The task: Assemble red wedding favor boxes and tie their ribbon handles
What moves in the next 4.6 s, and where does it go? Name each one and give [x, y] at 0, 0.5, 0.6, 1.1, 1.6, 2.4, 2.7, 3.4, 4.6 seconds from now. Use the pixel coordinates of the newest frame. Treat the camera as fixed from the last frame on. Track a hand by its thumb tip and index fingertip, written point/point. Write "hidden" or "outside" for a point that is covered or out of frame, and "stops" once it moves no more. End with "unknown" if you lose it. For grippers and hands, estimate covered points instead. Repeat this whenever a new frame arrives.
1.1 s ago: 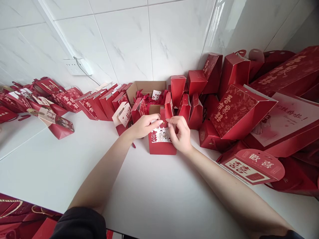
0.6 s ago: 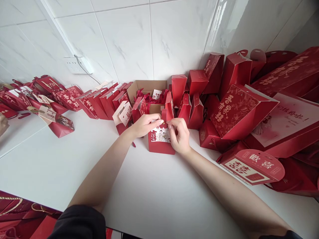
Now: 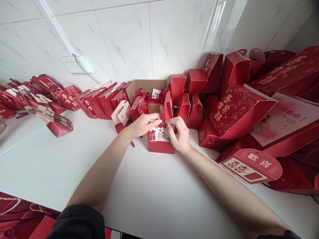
red favor box with white cartoon couple panel: [160, 138] [161, 138] [162, 138] [166, 138] [165, 138] [165, 136] stops
left hand: [162, 121]/[155, 126] [166, 123]/[165, 125] [167, 124]/[166, 124] [170, 126]/[168, 127] [167, 127]/[165, 124] [166, 123]/[160, 123] [166, 124]/[163, 121] [166, 124]/[168, 120] [166, 122]/[166, 124]
right hand: [170, 125]/[167, 125] [173, 119]/[172, 119] [170, 119]/[170, 119] [169, 118]/[169, 120] [172, 123]/[170, 125] [170, 121]/[170, 124] [171, 120]/[172, 119] [178, 120]/[170, 116] [175, 120]/[171, 122]

